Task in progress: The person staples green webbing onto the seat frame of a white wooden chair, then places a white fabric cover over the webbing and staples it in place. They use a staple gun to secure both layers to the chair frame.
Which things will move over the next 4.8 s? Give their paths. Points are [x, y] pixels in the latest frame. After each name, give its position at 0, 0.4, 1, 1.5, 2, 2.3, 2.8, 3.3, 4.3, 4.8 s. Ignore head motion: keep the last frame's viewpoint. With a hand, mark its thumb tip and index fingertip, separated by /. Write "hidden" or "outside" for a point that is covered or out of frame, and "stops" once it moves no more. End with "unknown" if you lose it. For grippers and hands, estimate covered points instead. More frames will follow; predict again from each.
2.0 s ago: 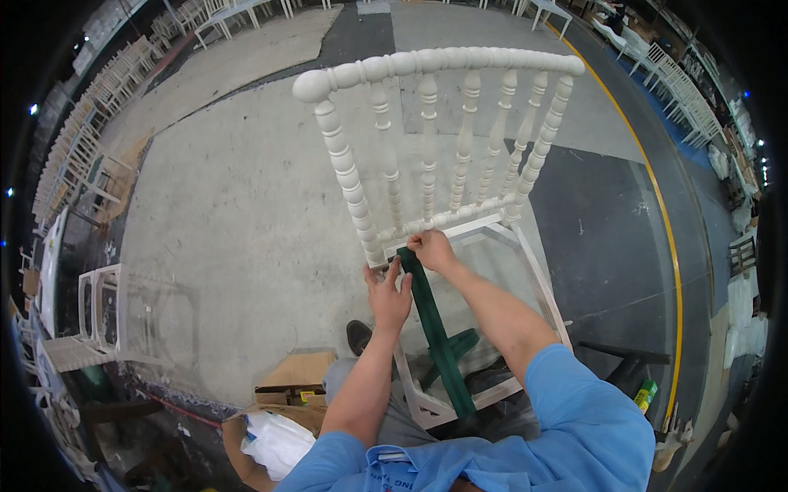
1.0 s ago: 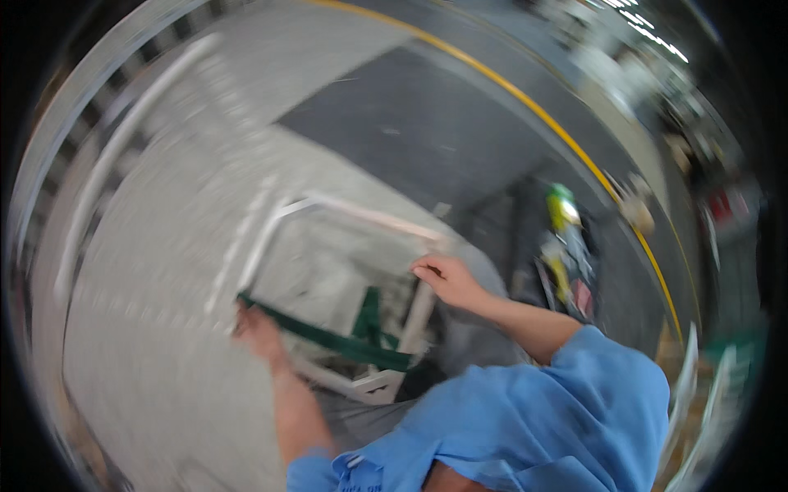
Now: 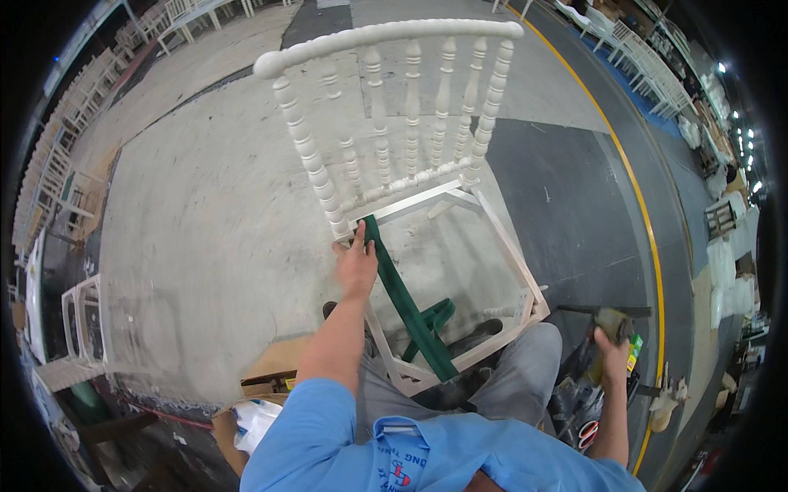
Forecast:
yellow pneumatic staple gun: [608, 344] [412, 247] [378, 234] [374, 237] [367, 239] [373, 240] [514, 313] [601, 404] [526, 371] [516, 373]
left hand: [368, 243]/[359, 221] [371, 243]/[362, 220] [372, 247]/[363, 222] [369, 244]/[363, 224] [364, 242]/[361, 229] [367, 243]/[364, 230] [386, 250]/[386, 248] [504, 390]/[520, 371] [455, 344]/[466, 323] [441, 348]/[452, 327]
right hand: [593, 334]/[600, 322] [403, 233]/[408, 229] [372, 225]/[380, 231] [369, 227]/[376, 232] [364, 230]/[373, 236] [371, 228]/[380, 234] [516, 263]/[493, 259] [571, 323]/[532, 337] [602, 393]/[603, 397] [610, 406]/[609, 407]

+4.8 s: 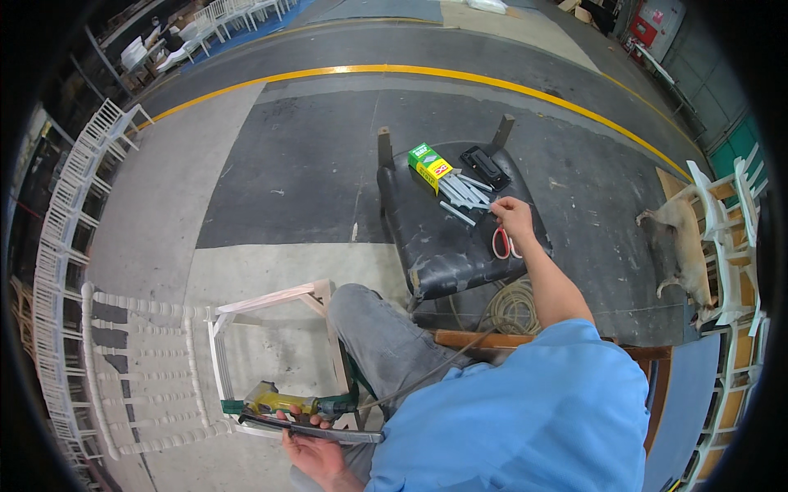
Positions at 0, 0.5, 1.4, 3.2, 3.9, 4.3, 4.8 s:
green webbing strap: [302, 411] [302, 411] [302, 411] [296, 399] [313, 369] stops
yellow pneumatic staple gun: [293, 410] [303, 398] [294, 384] [248, 391] [243, 388] stops
strip of metal staples: [477, 204] [376, 232] [278, 400] hidden hidden hidden hidden
left hand: [283, 431]/[279, 410] [288, 409]/[286, 392] [306, 391]/[297, 383] [242, 423]/[245, 406] [272, 405]/[281, 392] stops
right hand: [488, 205]/[490, 206] [404, 214]/[405, 215] [292, 392]/[289, 387] [223, 416]/[228, 408] [227, 413]/[233, 407] stops

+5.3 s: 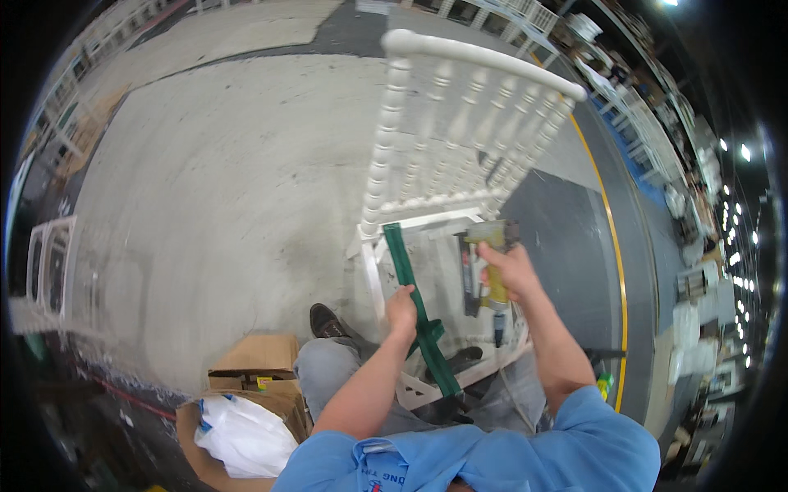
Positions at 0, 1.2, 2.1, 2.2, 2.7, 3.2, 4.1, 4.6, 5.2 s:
green webbing strap: [416, 307] [420, 318] [428, 299] [424, 295] [411, 283] [414, 271] [402, 267] [365, 291] [355, 301]
yellow pneumatic staple gun: [489, 264] [565, 423] stops
white wooden chair: [428, 219] [428, 219] [454, 192] [451, 193] [445, 190] stops
left hand: [408, 288]/[419, 290] [438, 380]/[442, 385] [439, 363]/[443, 364] [438, 368]/[440, 370] [442, 362]/[437, 341] [441, 355]/[453, 328] [440, 358]/[451, 332] [360, 314]/[365, 312] [404, 332]/[402, 337]
right hand: [486, 249]/[485, 253] [593, 403]/[594, 403] [447, 365]/[447, 369] [434, 365]/[434, 370] [422, 362]/[427, 362] [436, 349]/[429, 362] [417, 332]/[406, 326] [402, 344]/[397, 344] [398, 334]/[392, 338]

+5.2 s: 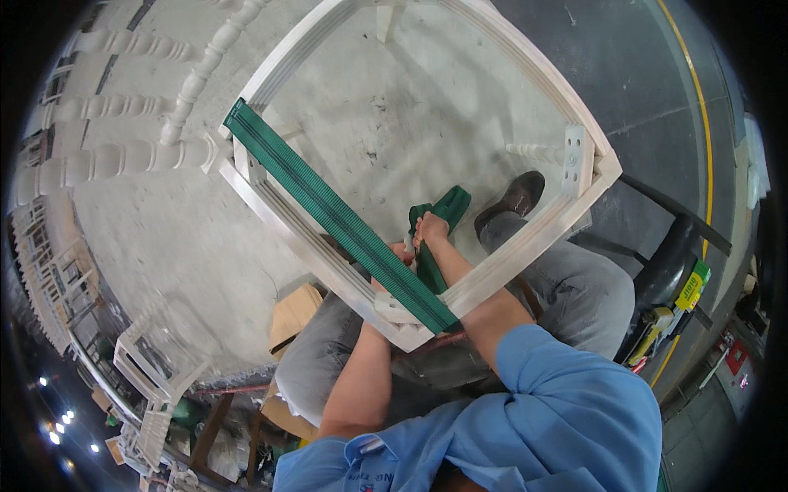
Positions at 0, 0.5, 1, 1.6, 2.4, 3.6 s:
green webbing strap: [335, 218] [335, 218] [349, 201] [341, 187] [377, 168] [375, 159]
yellow pneumatic staple gun: [649, 336] [649, 336] [649, 336] [638, 322] [508, 353] [513, 367]
left hand: [401, 246]/[406, 248] [415, 247]/[421, 260] [394, 242]/[401, 246] [399, 235]/[401, 232] [427, 232]/[428, 222] [421, 226]/[413, 208]
right hand: [418, 210]/[413, 221] [381, 190]/[377, 207] [450, 273]/[454, 276] [638, 322]/[643, 316] [474, 367]/[486, 337] [480, 378]/[495, 354]

